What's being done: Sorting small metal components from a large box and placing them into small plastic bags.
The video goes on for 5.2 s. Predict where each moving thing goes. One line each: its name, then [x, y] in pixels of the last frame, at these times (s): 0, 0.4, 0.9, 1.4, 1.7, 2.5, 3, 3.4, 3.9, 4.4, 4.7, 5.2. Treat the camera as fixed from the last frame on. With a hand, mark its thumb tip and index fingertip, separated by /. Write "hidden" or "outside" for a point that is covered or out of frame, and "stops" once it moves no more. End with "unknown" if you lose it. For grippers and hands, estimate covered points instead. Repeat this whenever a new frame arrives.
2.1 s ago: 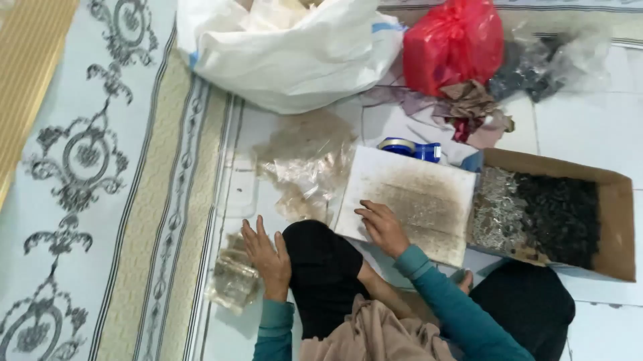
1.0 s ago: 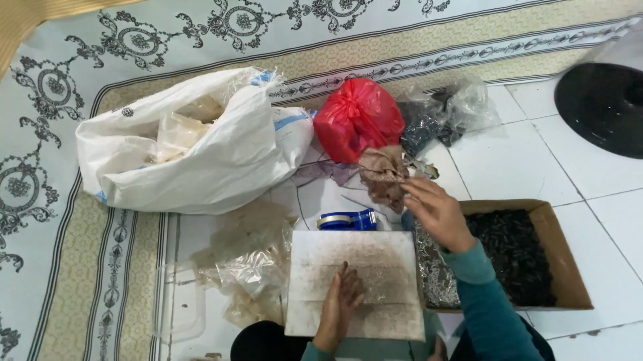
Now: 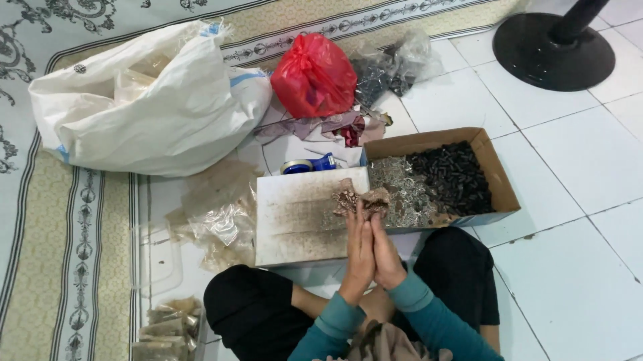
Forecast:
brown patterned rag: [360, 202] [363, 201] [336, 57] [334, 98] stops
bunch of small silver screws: hidden hidden hidden hidden hidden hidden hidden hidden hidden hidden [392, 215] [380, 196]
left hand: [357, 235]/[354, 220] [352, 197]/[355, 186] [345, 51]/[345, 38] [385, 153]/[386, 142] [382, 209]/[379, 190] [379, 208]/[382, 197] [387, 201]/[393, 190] [380, 206]/[382, 189] [378, 208]/[376, 187] [384, 209]/[383, 205] [383, 211]/[384, 214] [376, 197]/[377, 190]
right hand: [371, 214]/[363, 202] [384, 221]/[358, 211] [364, 242]/[352, 234] [410, 197]/[402, 189] [408, 181]/[399, 171] [396, 190]/[391, 184] [424, 173]/[426, 166] [396, 192]/[397, 189] [407, 182]/[403, 168] [392, 201]/[386, 197] [393, 209]/[391, 208] [385, 194]/[385, 186]

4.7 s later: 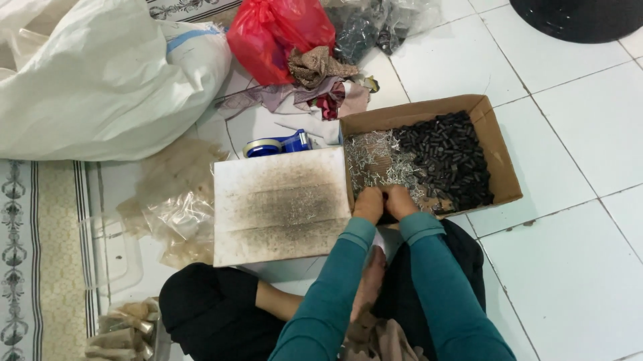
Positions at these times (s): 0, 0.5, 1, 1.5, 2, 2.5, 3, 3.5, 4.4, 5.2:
bunch of small silver screws: [385, 201] [367, 188] [301, 207] [292, 212] [291, 216] [294, 216] [292, 205] stops
bunch of small silver screws: hidden hidden hidden hidden hidden hidden hidden hidden [389, 180] [340, 187]
left hand: [373, 198]/[374, 201] [359, 191]/[362, 182] [294, 213]/[294, 203] [278, 217]/[282, 205] [269, 228]/[278, 210] [298, 222]/[279, 206] [355, 179]/[359, 161] [377, 202]/[373, 192] [381, 182]/[384, 168] [336, 195]/[335, 179]
right hand: [383, 198]/[381, 196] [371, 186]/[372, 176] [303, 204]/[299, 196] [297, 214]/[293, 206] [297, 203]/[299, 201] [306, 200]/[306, 198] [415, 160]/[417, 153] [390, 192]/[383, 184] [396, 183]/[393, 168] [350, 193]/[344, 176]

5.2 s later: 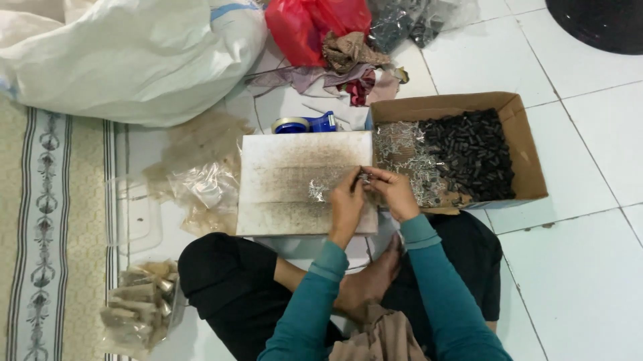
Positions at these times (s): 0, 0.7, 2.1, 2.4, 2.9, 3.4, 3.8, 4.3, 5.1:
bunch of small silver screws: hidden hidden [403, 177] [404, 177] [405, 174] [394, 166] [314, 187] hidden hidden
left hand: [360, 184]/[361, 168] [392, 183]/[400, 174] [398, 175]/[402, 168] [403, 177]/[406, 173] [403, 173]/[405, 170] [391, 171]/[393, 165] [305, 195]/[307, 185] [399, 197]/[398, 199] [392, 183]/[394, 178]
right hand: [371, 184]/[367, 168] [407, 175]/[412, 166] [409, 180]/[409, 168] [408, 179]/[409, 169] [409, 175]/[409, 165] [396, 170]/[396, 161] [326, 189]/[319, 184] [411, 189]/[409, 176] [406, 189]/[402, 186]

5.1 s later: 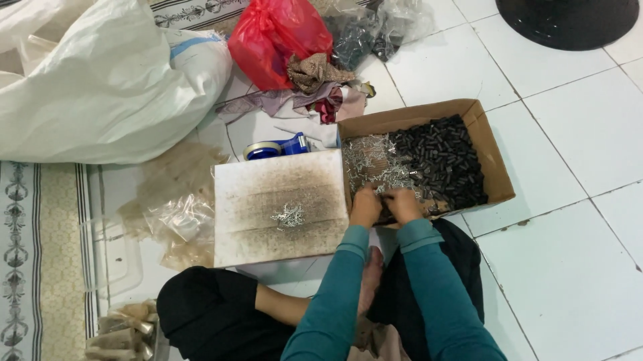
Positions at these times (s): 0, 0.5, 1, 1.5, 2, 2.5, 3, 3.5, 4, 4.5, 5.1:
bunch of small silver screws: [382, 197] [382, 189] [364, 189] hidden hidden hidden hidden hidden hidden hidden hidden
small clear plastic bag: hidden hidden hidden hidden hidden hidden [197, 233] [176, 216] [187, 231] [210, 238] [204, 234]
left hand: [373, 195]/[375, 189] [377, 192]/[381, 181] [359, 192]/[360, 180] [244, 234]/[249, 222] [171, 268]/[173, 255] [162, 263]/[166, 250] [167, 265]/[171, 251] [155, 254]/[141, 246] [215, 244]/[187, 227] [212, 260]/[197, 235] [193, 246]/[195, 223]
right hand: [389, 199]/[385, 196] [389, 190]/[386, 182] [368, 190]/[367, 181] [311, 205]/[296, 204] [224, 233]/[213, 233] [210, 230]/[213, 231] [209, 232]/[205, 227] [184, 200]/[189, 197] [204, 218]/[208, 207] [227, 238]/[224, 214] [243, 228]/[225, 234]

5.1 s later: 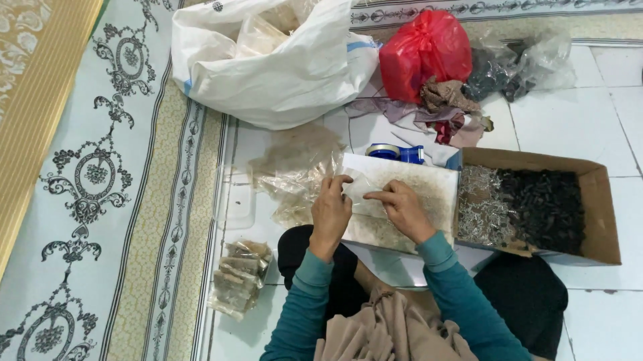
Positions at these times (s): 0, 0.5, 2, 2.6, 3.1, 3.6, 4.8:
small clear plastic bag: [354, 193] [374, 197] [368, 193] [370, 198] [348, 190] [357, 188] [351, 179]
left hand: [344, 199]/[352, 182] [372, 200]/[382, 190] [380, 207]/[378, 187] [389, 214]/[386, 193] [365, 202]/[359, 177] [376, 205]/[369, 180] [361, 198]/[348, 169]
right hand: [385, 197]/[368, 198] [405, 204]/[401, 198] [395, 213]/[388, 205] [407, 201]/[407, 192] [420, 193]/[413, 184] [412, 218]/[407, 216] [419, 223]/[412, 213]

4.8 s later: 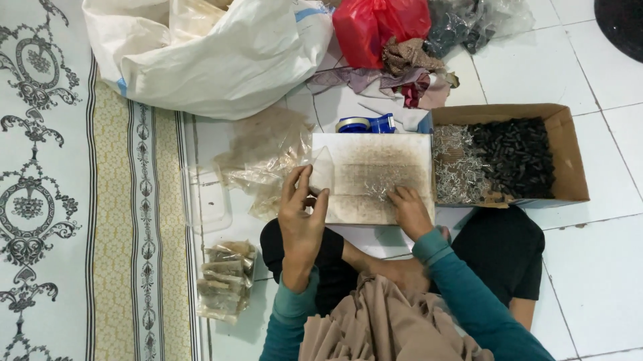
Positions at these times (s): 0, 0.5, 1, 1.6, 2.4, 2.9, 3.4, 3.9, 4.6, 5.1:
small clear plastic bag: [313, 172] [354, 179] [336, 174] [335, 178] [350, 186] [320, 173] [349, 183] [346, 184] [310, 170] [335, 184]
left hand: [327, 191]/[309, 163] [374, 196]/[367, 171] [351, 185]/[339, 157] [356, 193]/[347, 166] [380, 198]/[374, 173] [334, 187]/[316, 160] [371, 200]/[363, 173] [372, 200]/[368, 174] [322, 185]/[304, 154] [359, 195]/[350, 166]
right hand: [395, 202]/[387, 193] [404, 181]/[403, 174] [399, 166]/[389, 158] [392, 200]/[384, 195] [393, 176]/[387, 169] [403, 206]/[403, 189] [390, 205]/[380, 194] [404, 181]/[400, 174] [374, 208]/[359, 198] [407, 200]/[386, 180]

